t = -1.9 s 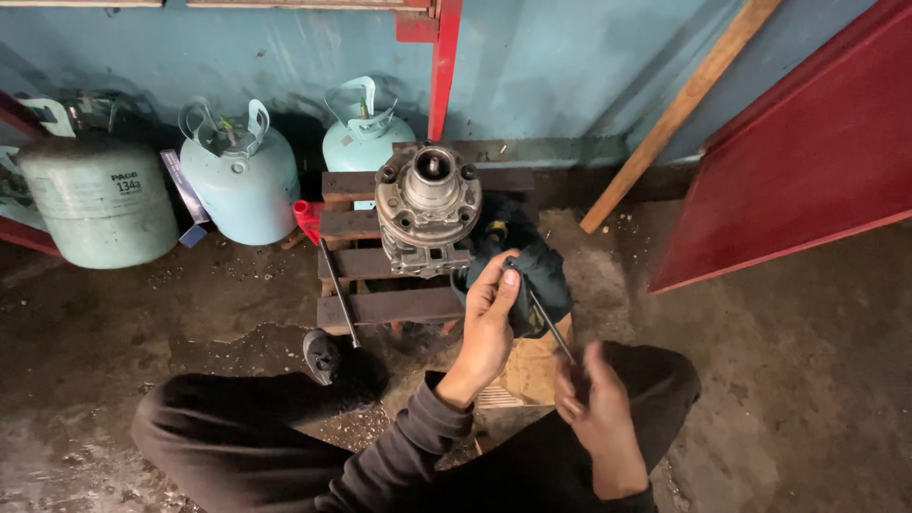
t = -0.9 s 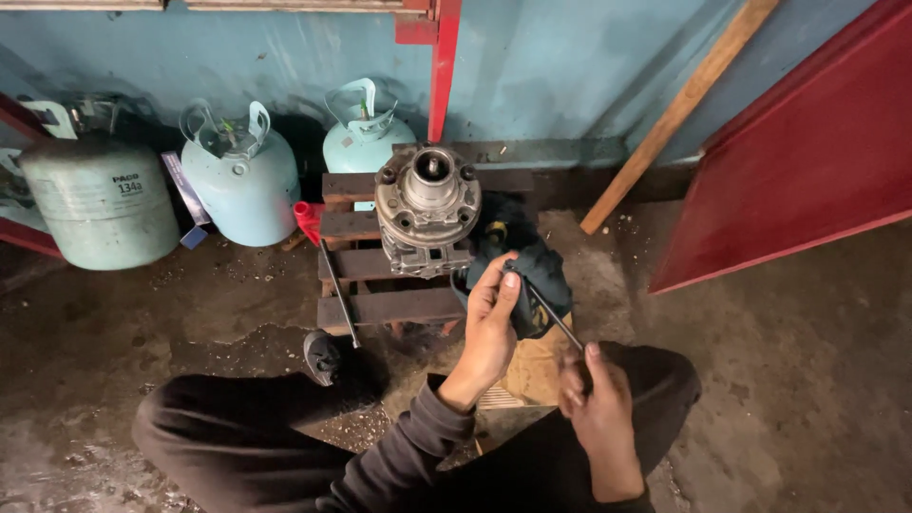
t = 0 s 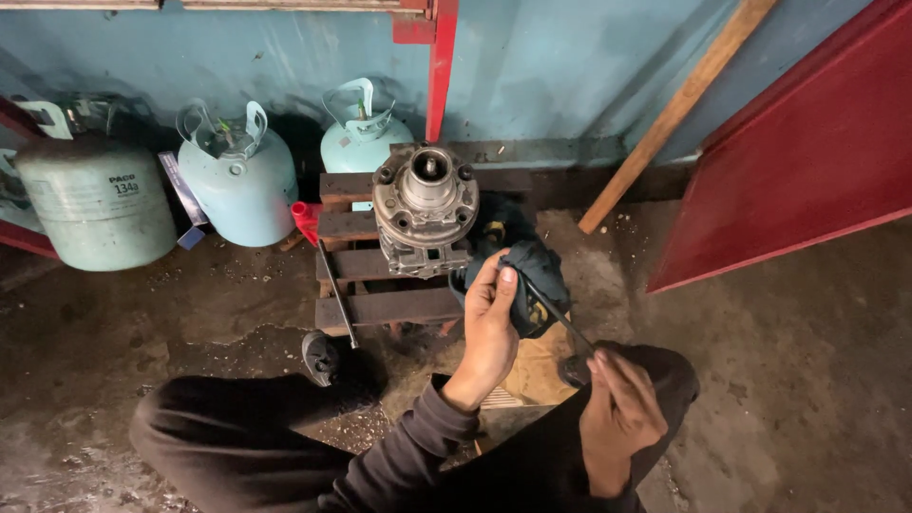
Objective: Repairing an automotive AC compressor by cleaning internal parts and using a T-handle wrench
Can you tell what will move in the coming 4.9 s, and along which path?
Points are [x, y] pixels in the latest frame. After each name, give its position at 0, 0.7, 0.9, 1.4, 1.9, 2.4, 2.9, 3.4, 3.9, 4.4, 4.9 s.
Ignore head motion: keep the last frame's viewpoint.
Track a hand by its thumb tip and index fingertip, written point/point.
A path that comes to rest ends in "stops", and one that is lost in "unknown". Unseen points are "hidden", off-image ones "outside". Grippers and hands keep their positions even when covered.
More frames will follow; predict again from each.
long steel bolt: [567, 325] [600, 321] [596, 324] [585, 339] [570, 337] [566, 334] [580, 335] [562, 212] [492, 191] [467, 189] [464, 214]
dark rag with yellow print: [524, 279] [514, 274] [516, 270] [500, 273] stops
left hand: [507, 273]/[521, 252] [533, 276]/[523, 222] [529, 272]/[525, 231] [546, 306]/[562, 292] [545, 312]/[553, 303] [547, 316]/[547, 296] [513, 316]/[508, 291] [460, 337]/[444, 336] [447, 336]/[445, 331] stops
right hand: [593, 365]/[599, 355] [628, 378]/[637, 368] [626, 382]/[633, 371] [626, 391]/[634, 391] [616, 382]/[596, 376] [620, 382]/[609, 362] [640, 375]/[656, 368] [610, 200]/[620, 177] [495, 172]/[484, 142] [452, 174]/[443, 146] [445, 227]/[442, 206]

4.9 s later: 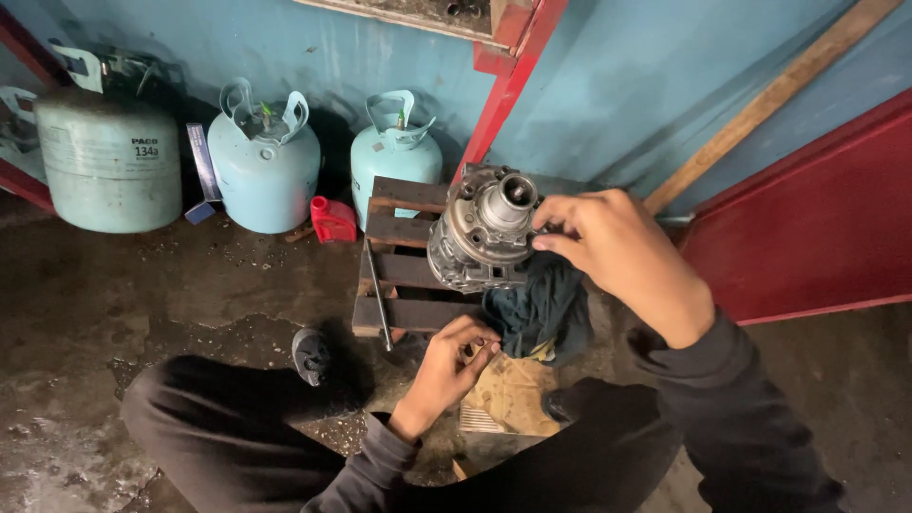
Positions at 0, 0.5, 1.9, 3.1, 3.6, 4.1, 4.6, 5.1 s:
long steel bolt: [378, 294] [378, 294] [378, 294] [378, 294] [373, 308] [520, 383] [595, 372] [649, 351]
left hand: [495, 347]/[497, 343] [497, 346]/[500, 342] [501, 345]/[503, 341] [403, 349]/[406, 333] [395, 369]/[388, 353] [537, 468]/[535, 445] [561, 399]/[561, 375] [547, 342]/[549, 332]
right hand: [543, 246]/[542, 226] [543, 247]/[539, 238] [534, 245]/[547, 249] [564, 395]/[554, 364] [517, 413]/[504, 381] [524, 431]/[504, 422] [602, 386]/[588, 375] [627, 361]/[621, 354]

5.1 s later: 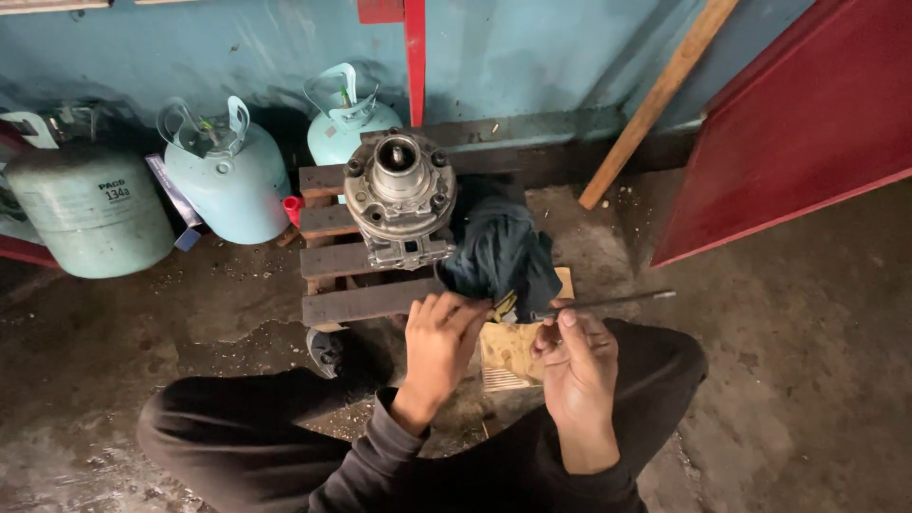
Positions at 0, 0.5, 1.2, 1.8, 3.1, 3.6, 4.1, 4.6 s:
long steel bolt: [604, 302] [580, 308] [573, 321] [565, 325] [555, 284] [538, 275] [539, 267] [511, 246]
left hand: [484, 315]/[484, 304] [476, 304]/[476, 298] [496, 302]/[503, 278] [476, 293]/[491, 298] [470, 281]/[485, 266] [467, 277]/[486, 284] [477, 288]/[488, 278] [473, 281]/[488, 304]
right hand: [568, 321]/[562, 314] [531, 303]/[529, 296] [511, 305]/[511, 299] [505, 313]/[504, 308] [510, 280]/[507, 276] [508, 282]/[506, 284] [505, 278]/[505, 285] [501, 292]/[497, 295]

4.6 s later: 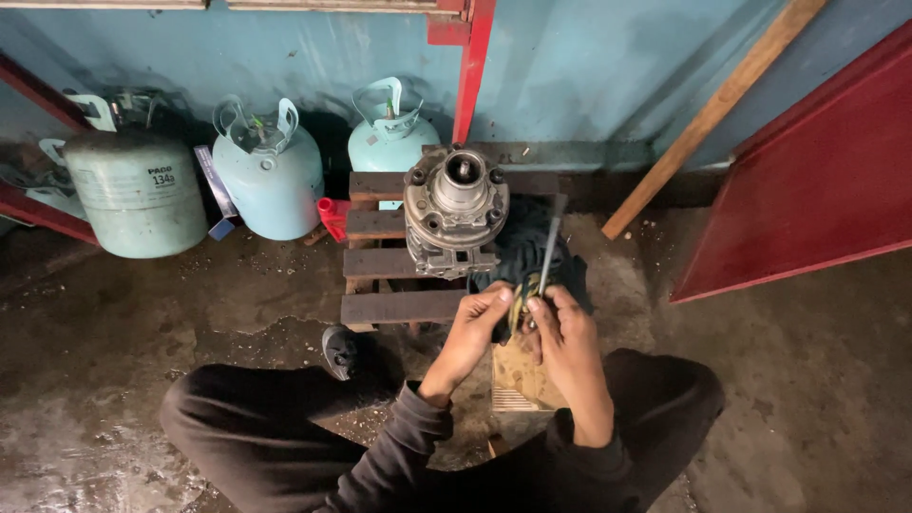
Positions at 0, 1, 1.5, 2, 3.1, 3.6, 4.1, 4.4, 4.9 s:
long steel bolt: [549, 259] [547, 256] [528, 248] [536, 247] [533, 307] [547, 287] [542, 248] [544, 269] [542, 331]
left hand: [506, 289]/[518, 313] [529, 301]/[544, 296] [536, 294]/[553, 287] [548, 296]/[552, 309] [525, 273]/[530, 285] [532, 283]/[539, 297] [557, 301]/[560, 307] [549, 291]/[550, 305] [536, 281]/[534, 296]
right hand: [533, 303]/[528, 305] [563, 315]/[543, 322] [552, 297]/[537, 314] [550, 307]/[537, 331] [552, 359]/[532, 373] [568, 334]/[548, 342] [560, 306]/[541, 319] [550, 327]/[533, 338] [549, 379]/[536, 392]

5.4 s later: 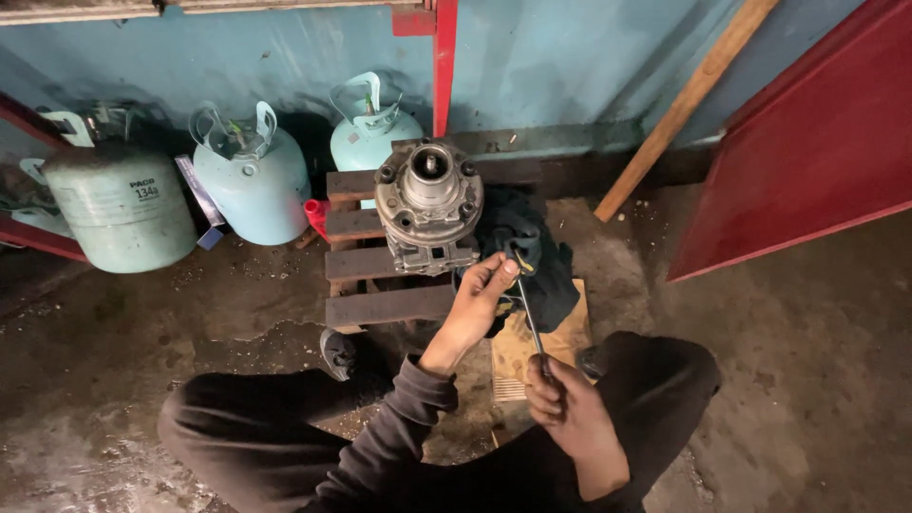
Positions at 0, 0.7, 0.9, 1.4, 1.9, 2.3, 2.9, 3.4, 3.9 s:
long steel bolt: [530, 318] [532, 318] [531, 309] [529, 317] [530, 314] [530, 315] [527, 317] [531, 310] [542, 304]
right hand: [551, 361]/[532, 368] [564, 344]/[532, 353] [549, 351]/[534, 355] [548, 345]/[529, 351] [553, 340]/[530, 345] [550, 339]/[526, 339] [555, 341]/[524, 345] [542, 350]/[547, 345] [563, 340]/[552, 345]

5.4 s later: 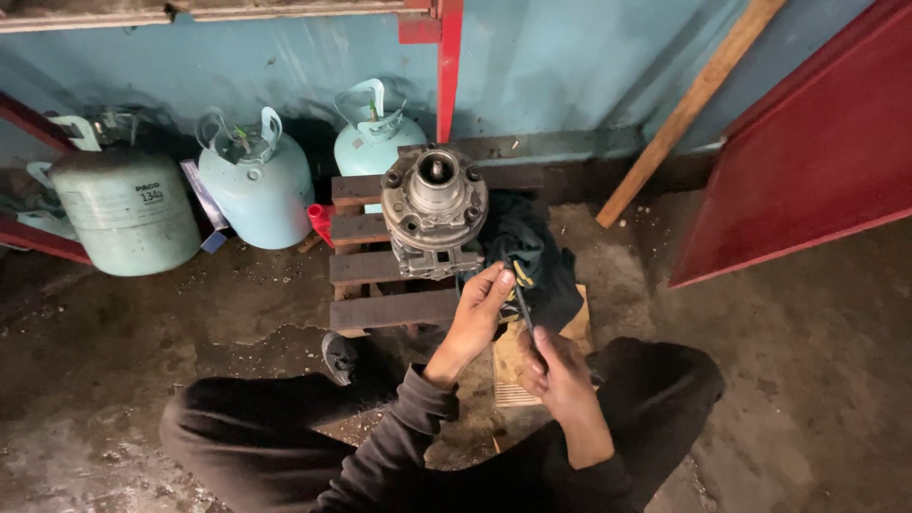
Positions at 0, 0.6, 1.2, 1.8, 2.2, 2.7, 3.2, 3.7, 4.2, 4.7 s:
long steel bolt: [524, 309] [522, 303] [564, 301] [539, 313] stops
left hand: [510, 274]/[517, 287] [508, 274]/[522, 279] [495, 308]/[520, 253] [520, 300]/[526, 251] [520, 291]/[530, 260] stops
right hand: [539, 332]/[521, 345] [527, 333]/[522, 330] [566, 339]/[554, 338] [555, 347]/[541, 355] [547, 348]/[552, 332] [552, 342]/[545, 348] stops

